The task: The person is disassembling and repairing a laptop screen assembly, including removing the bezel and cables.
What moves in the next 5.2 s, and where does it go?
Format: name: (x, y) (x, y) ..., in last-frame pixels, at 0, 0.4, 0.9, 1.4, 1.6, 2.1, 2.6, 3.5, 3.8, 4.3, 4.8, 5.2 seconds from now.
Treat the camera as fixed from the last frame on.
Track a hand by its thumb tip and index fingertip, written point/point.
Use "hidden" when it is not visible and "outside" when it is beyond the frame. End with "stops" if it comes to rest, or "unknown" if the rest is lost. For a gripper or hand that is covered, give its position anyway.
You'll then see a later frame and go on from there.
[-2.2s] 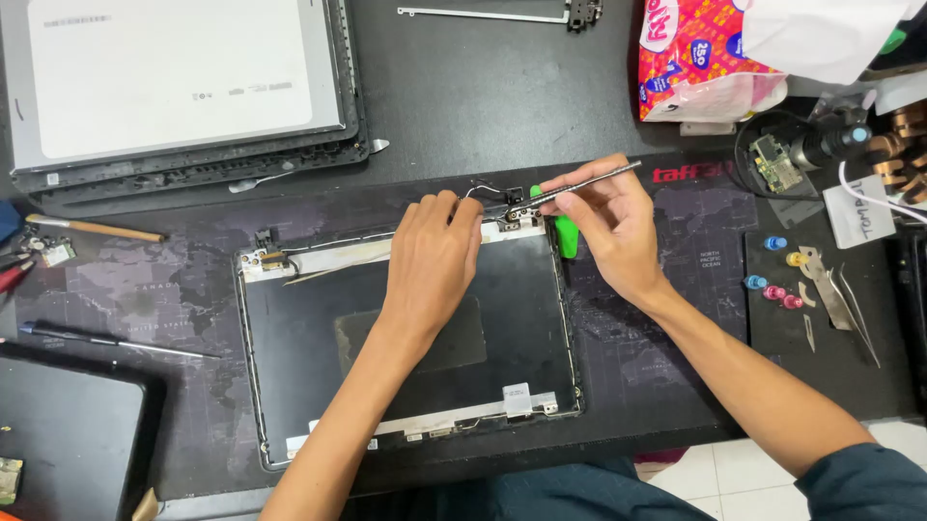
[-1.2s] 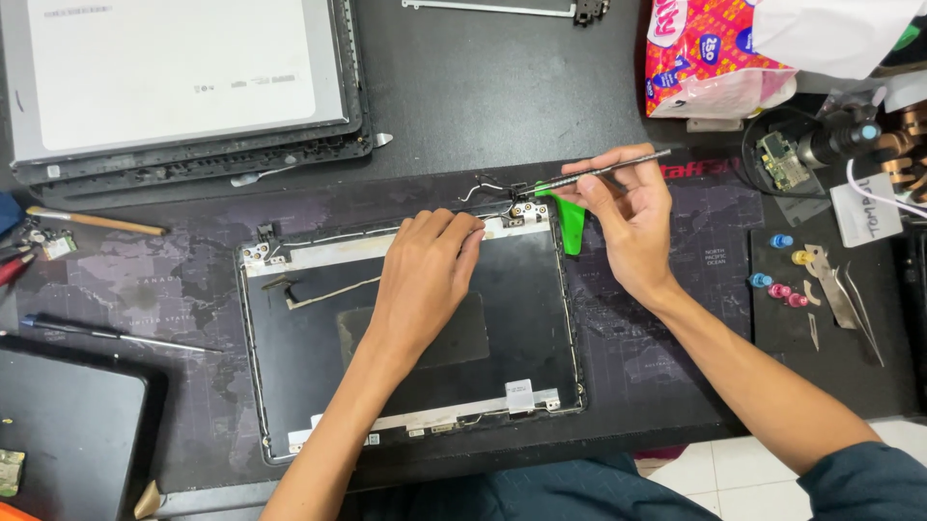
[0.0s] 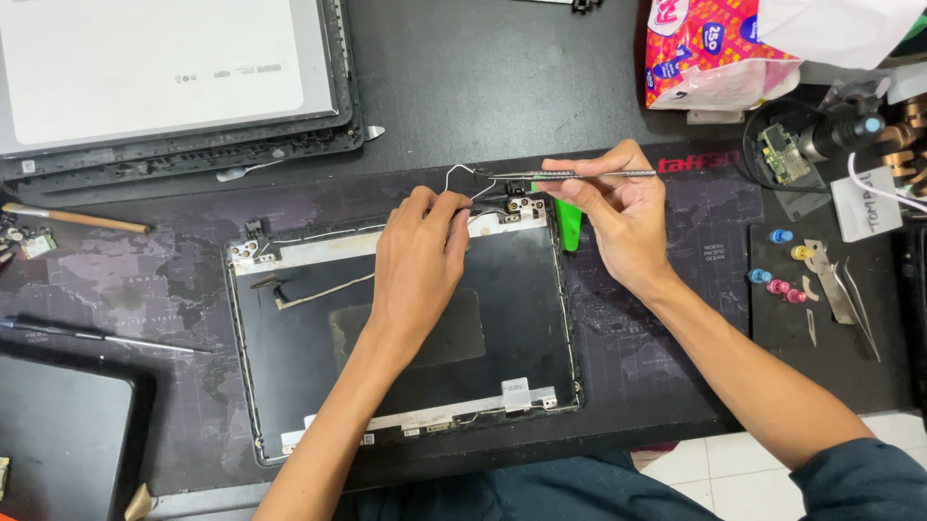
metal tweezers: (575, 175) (625, 163) (572, 192) (576, 190) (584, 183) (605, 153) (599, 154) (599, 156) (590, 175) (594, 174) (595, 174) (616, 153)
beige display cable: (340, 285) (342, 279) (345, 283) (351, 279) (349, 282) (346, 282) (344, 284) (347, 283) (351, 284) (361, 285) (369, 281) (379, 277)
left hand: (465, 221)/(463, 206) (477, 228)/(469, 215) (473, 216)/(469, 210) (481, 215)/(477, 206) (482, 225)/(480, 214) (489, 226)/(487, 211) (492, 224)/(486, 215) (498, 228)/(492, 211) (501, 229)/(497, 215) (505, 219)/(503, 209) (514, 221)/(515, 210) (529, 221)/(525, 214)
right hand: (570, 181)/(584, 173) (606, 171)/(624, 154) (556, 207)/(565, 192) (559, 201)/(569, 190) (564, 198)/(577, 183) (604, 158)/(613, 127) (594, 160)/(603, 140) (595, 162)/(603, 144) (585, 185)/(588, 167) (594, 182)/(596, 160) (588, 185)/(595, 164) (609, 164)/(616, 143)

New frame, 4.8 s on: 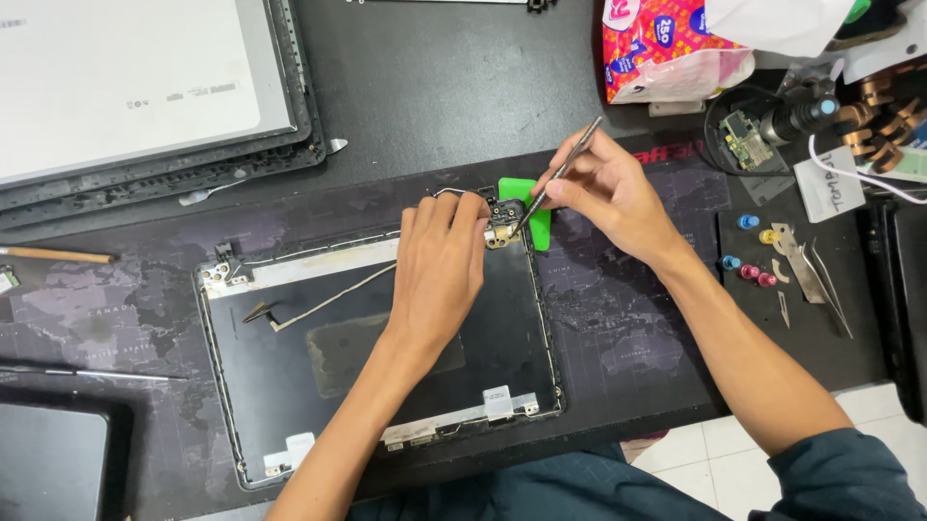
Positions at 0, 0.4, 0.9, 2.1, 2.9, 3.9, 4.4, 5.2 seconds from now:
black laptop screen back cover: (380, 347) (380, 347) (380, 347) (380, 347) (381, 390) (338, 380) (328, 377) (415, 385)
metal tweezers: (561, 174) (579, 151) (567, 160) (585, 146) (555, 253) (627, 44) (539, 34) (390, 150)
beige display cable: (339, 295) (349, 291) (357, 287) (326, 311) (377, 291) (271, 472) (283, 500) (407, 459)
left hand: (482, 225)/(482, 215) (497, 224)/(492, 217) (505, 221)/(504, 212) (465, 254)/(459, 206) (373, 318)/(320, 270) (268, 393)/(253, 409) (295, 432)/(262, 427) (327, 479)/(301, 452)
right hand: (554, 185)/(559, 163) (573, 163)/(579, 141) (563, 173)/(567, 147) (595, 136)/(587, 131) (555, 254)/(545, 248) outside/(617, 85) (550, 44)/(543, 120) (391, 159)/(410, 181)

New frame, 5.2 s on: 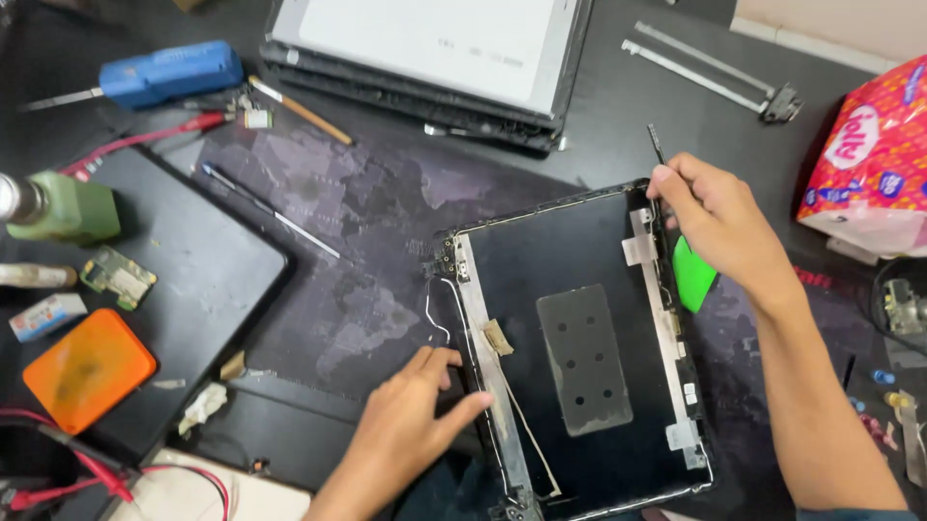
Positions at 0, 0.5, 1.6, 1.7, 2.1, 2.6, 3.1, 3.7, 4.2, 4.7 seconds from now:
black laptop screen back cover: (579, 359) (571, 372) (577, 368) (576, 368) (571, 372) (568, 374) (570, 373) (568, 372) (571, 369) (581, 366)
metal tweezers: (662, 162) (554, 195) (532, 216) (533, 217) (534, 215) (520, 249) (505, 300) (503, 299) (509, 294) (571, 204)
left hand: (487, 396)/(457, 364) (471, 260)/(464, 256) (464, 255)/(458, 254) (458, 254)/(457, 243) (437, 272)/(439, 260) (457, 282)/(438, 264) (445, 281)/(437, 269) (439, 279)/(435, 268) (463, 282)/(452, 282) (480, 257)/(460, 228)
right hand: (662, 169)/(656, 194) (568, 191)/(538, 197) (520, 234)/(522, 215) (520, 234)/(523, 217) (521, 231)/(524, 215) (505, 264)/(505, 250) (497, 302)/(491, 294) (498, 303)/(491, 295) (501, 295)/(501, 292) (561, 216)/(569, 195)

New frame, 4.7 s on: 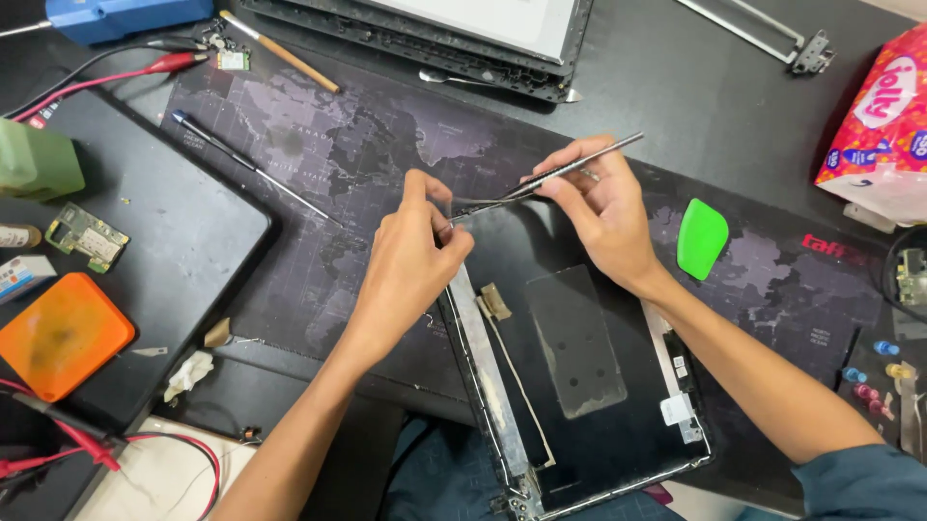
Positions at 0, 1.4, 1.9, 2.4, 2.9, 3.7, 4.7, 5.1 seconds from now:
metal tweezers: (562, 169) (585, 179) (599, 179) (607, 179) (630, 175) (656, 162) (666, 163) (670, 162)
left hand: (464, 229)/(442, 197) (508, 215)/(505, 211) (517, 208)/(513, 207) (515, 217)/(516, 211) (542, 202)/(544, 201) (554, 195)/(550, 195) (574, 191)/(569, 189) (582, 191)/(578, 186)
right hand: (551, 184)/(560, 160) (567, 198)/(574, 180) (584, 194)/(596, 175) (592, 193)/(602, 177) (611, 190)/(621, 172) (642, 176)/(654, 158) stops

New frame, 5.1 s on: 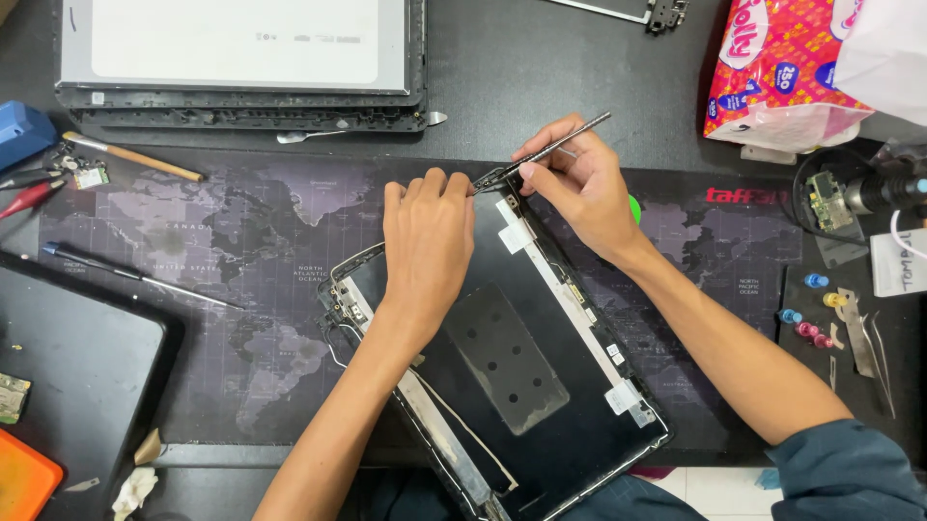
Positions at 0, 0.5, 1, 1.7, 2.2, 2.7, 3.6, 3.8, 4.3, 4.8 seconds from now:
metal tweezers: (546, 151) (544, 151) (546, 148) (551, 142) (543, 155) (546, 155) (566, 149) (569, 149) (562, 152) (591, 161)
beige display cable: (462, 424) (461, 424) (461, 424) (469, 428) (468, 436) (470, 435) (469, 437) (470, 434) (471, 434) (474, 443)
left hand: (470, 201)/(464, 197) (473, 199)/(467, 200) (473, 189)/(469, 186) (495, 217)/(464, 183) (461, 196)/(459, 196) (466, 197)/(462, 194) (477, 208)/(473, 192) (478, 205)/(474, 190) (481, 207)/(475, 188) (501, 240)/(504, 194)
right hand: (527, 172)/(533, 149) (525, 171)/(530, 153) (529, 165)/(534, 149) (536, 156)/(540, 137) (530, 171)/(532, 153) (532, 171)/(536, 157) (549, 164)/(553, 145) (548, 168)/(550, 148) (547, 170)/(546, 153) (579, 168)/(576, 158)

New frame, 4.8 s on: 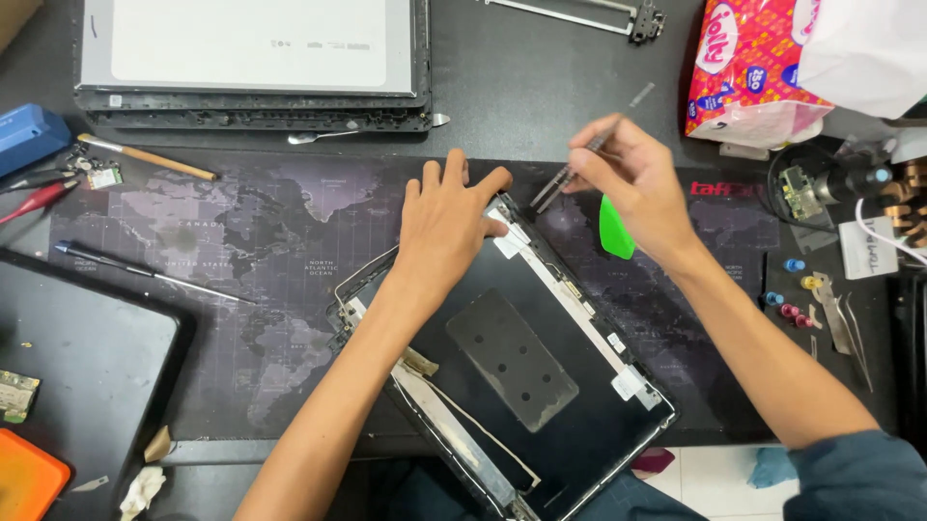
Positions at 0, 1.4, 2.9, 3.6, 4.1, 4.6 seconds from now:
black laptop screen back cover: (507, 360) (435, 343) stops
metal tweezers: (587, 151) (413, 217) (430, 206) (478, 262) (466, 300) (418, 292)
beige display cable: (478, 426) (450, 409) (448, 392) stops
left hand: (501, 230)/(504, 185) (305, 295)/(264, 232) (335, 301)/(337, 263) (354, 286)/(364, 248) (370, 289)/(369, 254) (372, 292)/(367, 259)
right hand: (575, 158)/(572, 149) (402, 237)/(392, 222) (425, 222)/(416, 208) (473, 295)/(465, 277) (475, 311)/(455, 298) (425, 321)/(429, 314)

